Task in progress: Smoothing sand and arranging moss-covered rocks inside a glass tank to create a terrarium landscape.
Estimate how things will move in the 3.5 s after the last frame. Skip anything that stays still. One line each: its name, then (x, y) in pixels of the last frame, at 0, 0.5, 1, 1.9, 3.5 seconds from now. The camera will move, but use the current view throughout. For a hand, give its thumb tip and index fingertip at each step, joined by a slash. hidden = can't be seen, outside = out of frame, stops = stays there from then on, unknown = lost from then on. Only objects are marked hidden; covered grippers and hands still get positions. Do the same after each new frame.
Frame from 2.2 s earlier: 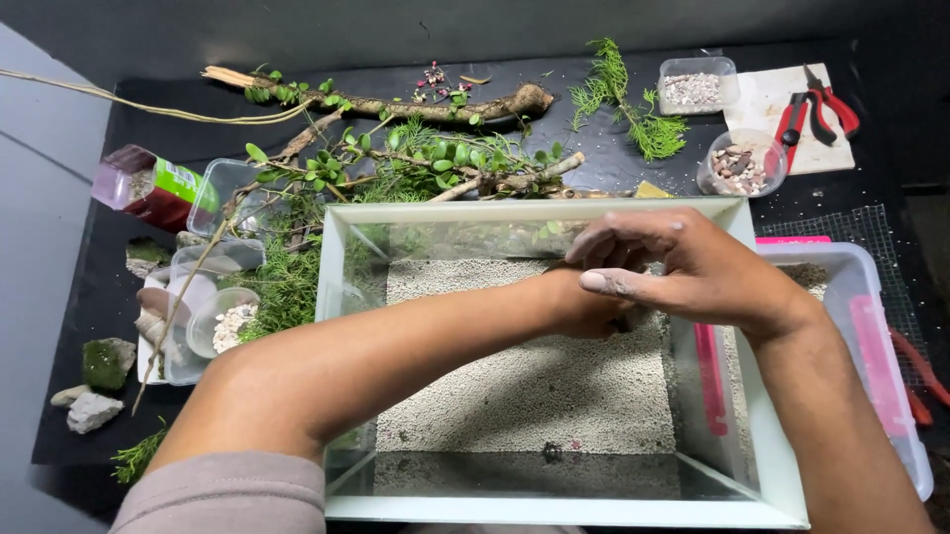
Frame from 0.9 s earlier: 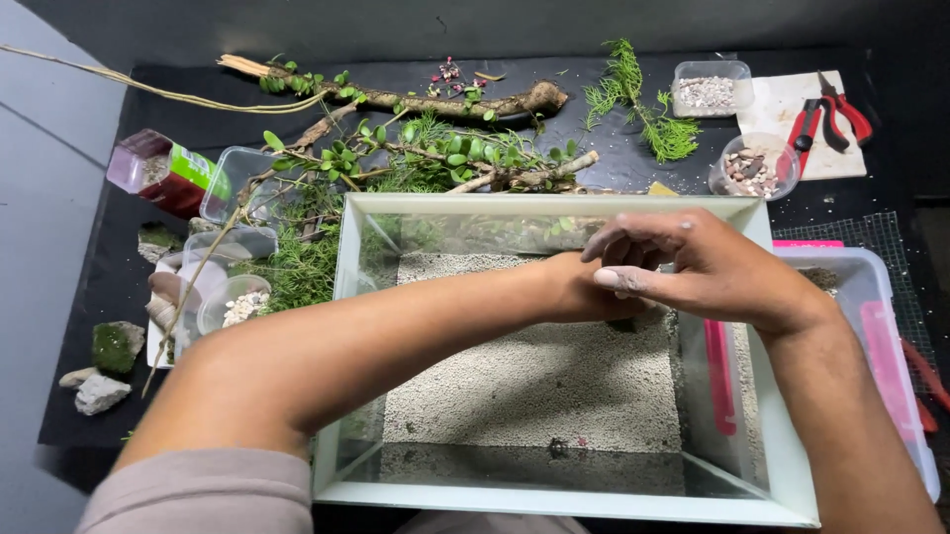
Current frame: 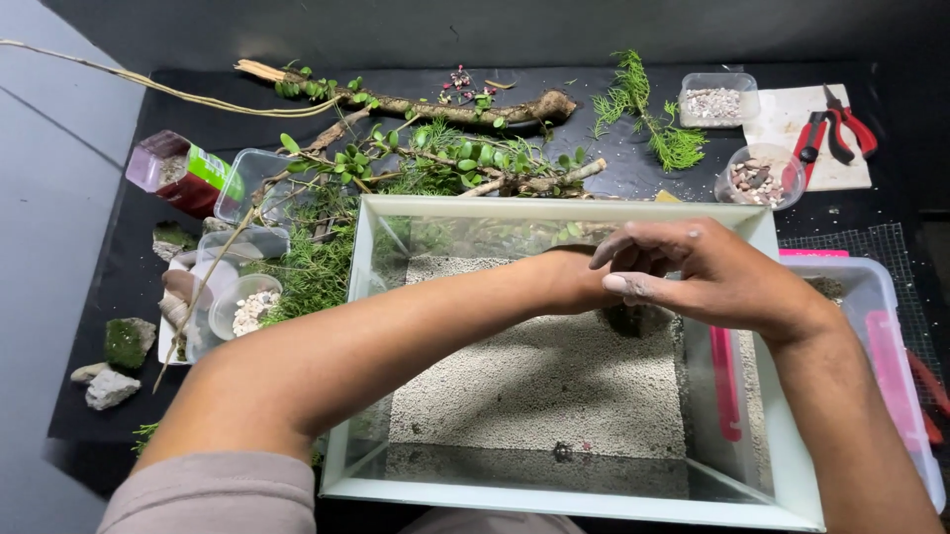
left hand: (622, 315)/(625, 302) (629, 314)/(626, 310) (625, 307)/(613, 323) (615, 307)/(648, 300) (435, 282)/(433, 275)
right hand: (612, 283)/(590, 268) (607, 285)/(587, 276) (609, 288)/(587, 272) (614, 285)/(592, 274) (623, 294)/(608, 285)

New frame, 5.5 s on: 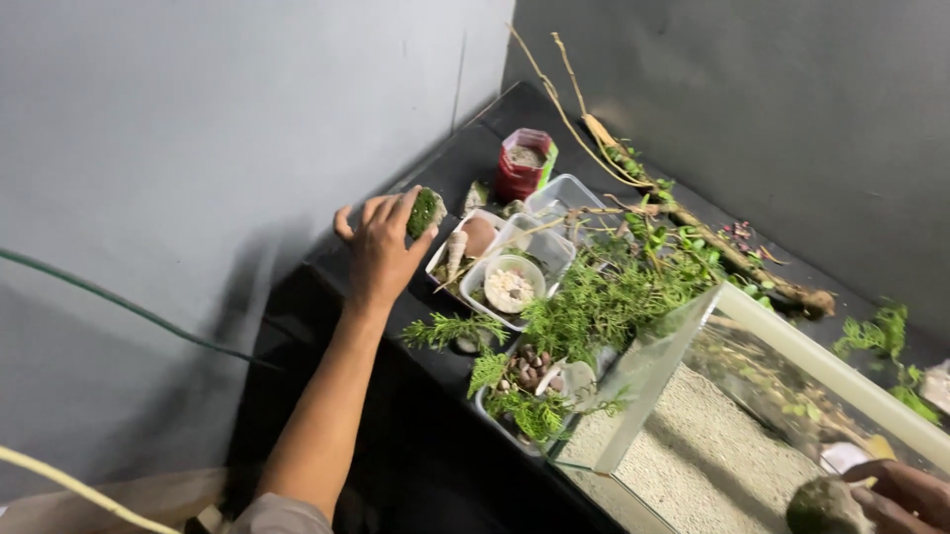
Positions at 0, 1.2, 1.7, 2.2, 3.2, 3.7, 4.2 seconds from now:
rock topped with dark green moss: (425, 212) outside (925, 494) (876, 474) (831, 480) (817, 474) (823, 475)
left hand: (433, 229)/(419, 193) (908, 480)/outside (888, 486)/outside (855, 478)/outside (818, 448)/(809, 457) (787, 443)/(804, 460) (797, 454)/(801, 468)
right hand: (849, 490)/(836, 490) outside outside/(943, 468) (893, 515)/(888, 450) outside/(940, 479) outside/(938, 478) outside/(931, 478)

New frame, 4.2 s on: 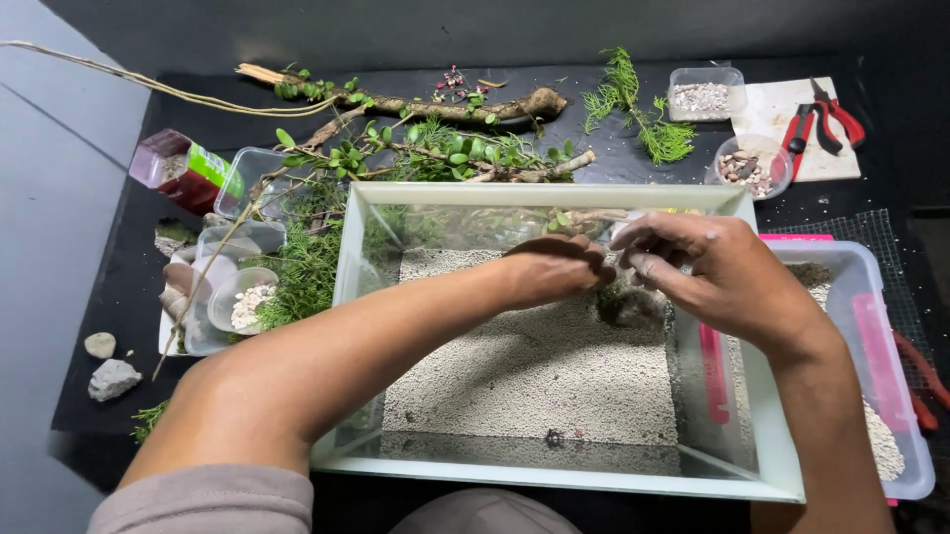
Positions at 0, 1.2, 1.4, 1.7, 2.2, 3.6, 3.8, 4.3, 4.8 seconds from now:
rock topped with dark green moss: (615, 267) (621, 270) (626, 276) (629, 271) hidden hidden hidden hidden (590, 277)
left hand: (582, 267)/(592, 276) (587, 280)/(591, 276) (587, 270)/(591, 264) (594, 270)/(589, 262) (631, 286)/(617, 283) (626, 278)/(618, 279) (615, 282)/(607, 280) (597, 278)/(585, 278) (540, 271)/(544, 274)
right hand: (632, 266)/(606, 248) (632, 314)/(641, 318) (668, 321)/(624, 325) (639, 318)/(664, 292) (621, 336)/(653, 318) (646, 335)/(647, 306) (659, 343)/(648, 298) (613, 327)/(626, 302) (611, 302)/(616, 264)

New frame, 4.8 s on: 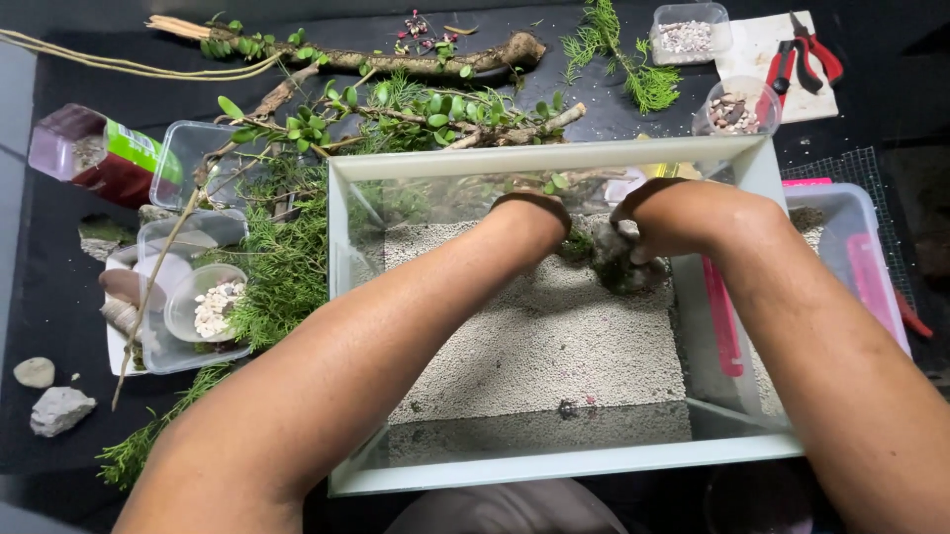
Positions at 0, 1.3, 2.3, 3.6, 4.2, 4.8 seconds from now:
mossy grey-brown rock: (629, 268) (604, 280) (606, 281) (620, 275) stops
left hand: (535, 238)/(538, 241) (529, 258)/(526, 251) (541, 240)/(553, 219) (571, 243)/(579, 251) (591, 241)/(592, 243) (572, 243)/(570, 241)
right hand: (628, 269)/(626, 227) (555, 242)/(556, 239) (568, 255)/(567, 249) (634, 267)/(630, 252) (649, 293)/(651, 275) (645, 282)/(638, 269)

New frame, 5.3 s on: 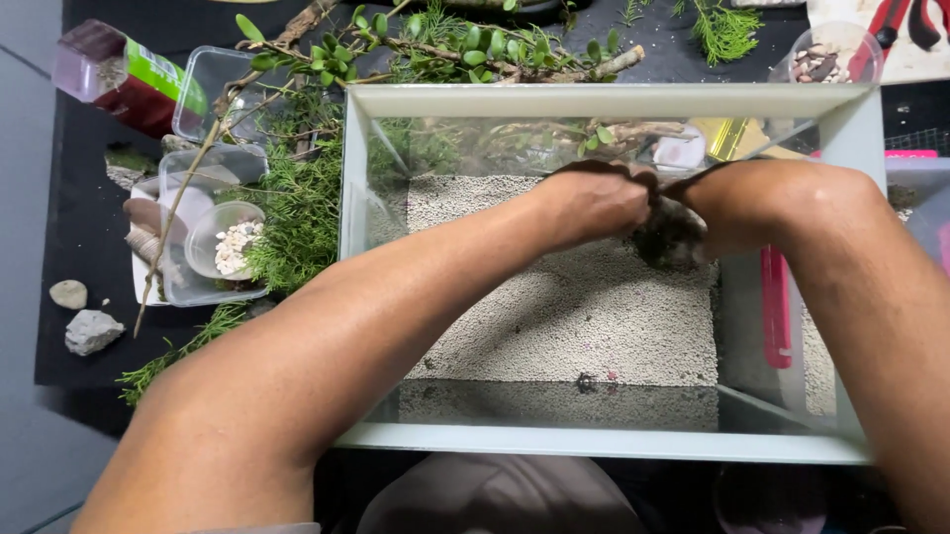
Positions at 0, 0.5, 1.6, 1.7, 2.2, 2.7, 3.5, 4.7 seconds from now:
rock topped with dark green moss: (658, 211) (655, 205) hidden hidden hidden hidden hidden (639, 219)
left hand: (634, 209)/(623, 200) (616, 193)/(599, 182) (647, 194)/(631, 207) (652, 189)/(635, 203) (640, 196)/(626, 209) (641, 186)/(624, 195) (647, 190)/(623, 193) (628, 197)/(638, 204)
right hand: (710, 244)/(692, 237) (697, 254)/(690, 238) (657, 269)/(680, 231) (658, 266)/(683, 238) (660, 261)/(699, 226) (680, 271)/(708, 239) (657, 243)/(690, 228) (681, 236)/(677, 203)

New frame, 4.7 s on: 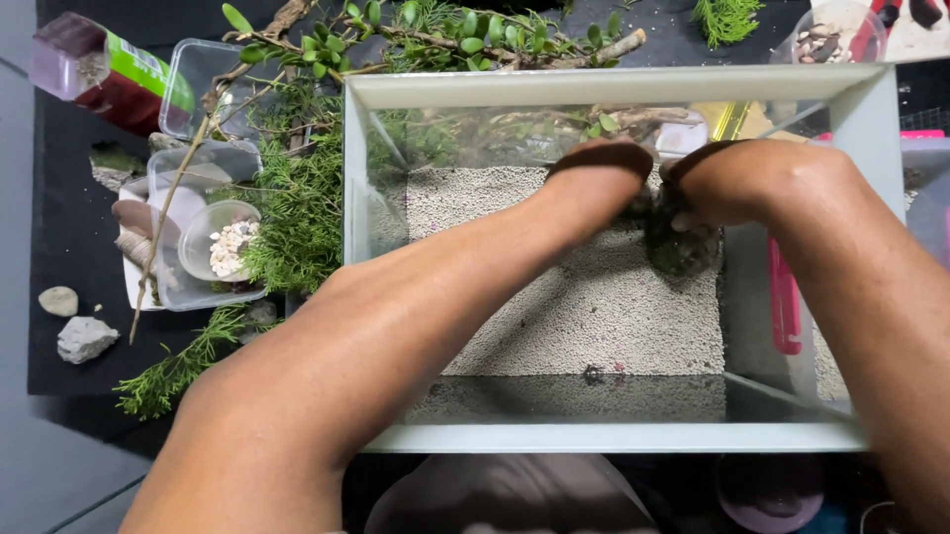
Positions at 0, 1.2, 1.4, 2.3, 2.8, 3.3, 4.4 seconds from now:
rock topped with dark green moss: (638, 208) (628, 206) (626, 203) (632, 204) (635, 204) (624, 213) (613, 217)
left hand: (627, 186)/(637, 193) (636, 181)/(639, 175) (673, 144)/(622, 169) (634, 151)/(636, 178) (613, 166)/(631, 178) (602, 184)/(606, 171) (577, 206)/(596, 187)
right hand: (681, 224)/(676, 190) (662, 265)/(696, 243) (671, 262)/(697, 243) (685, 238)/(667, 196) (680, 225)/(657, 181) (684, 213)/(660, 180) (679, 211)/(676, 201)

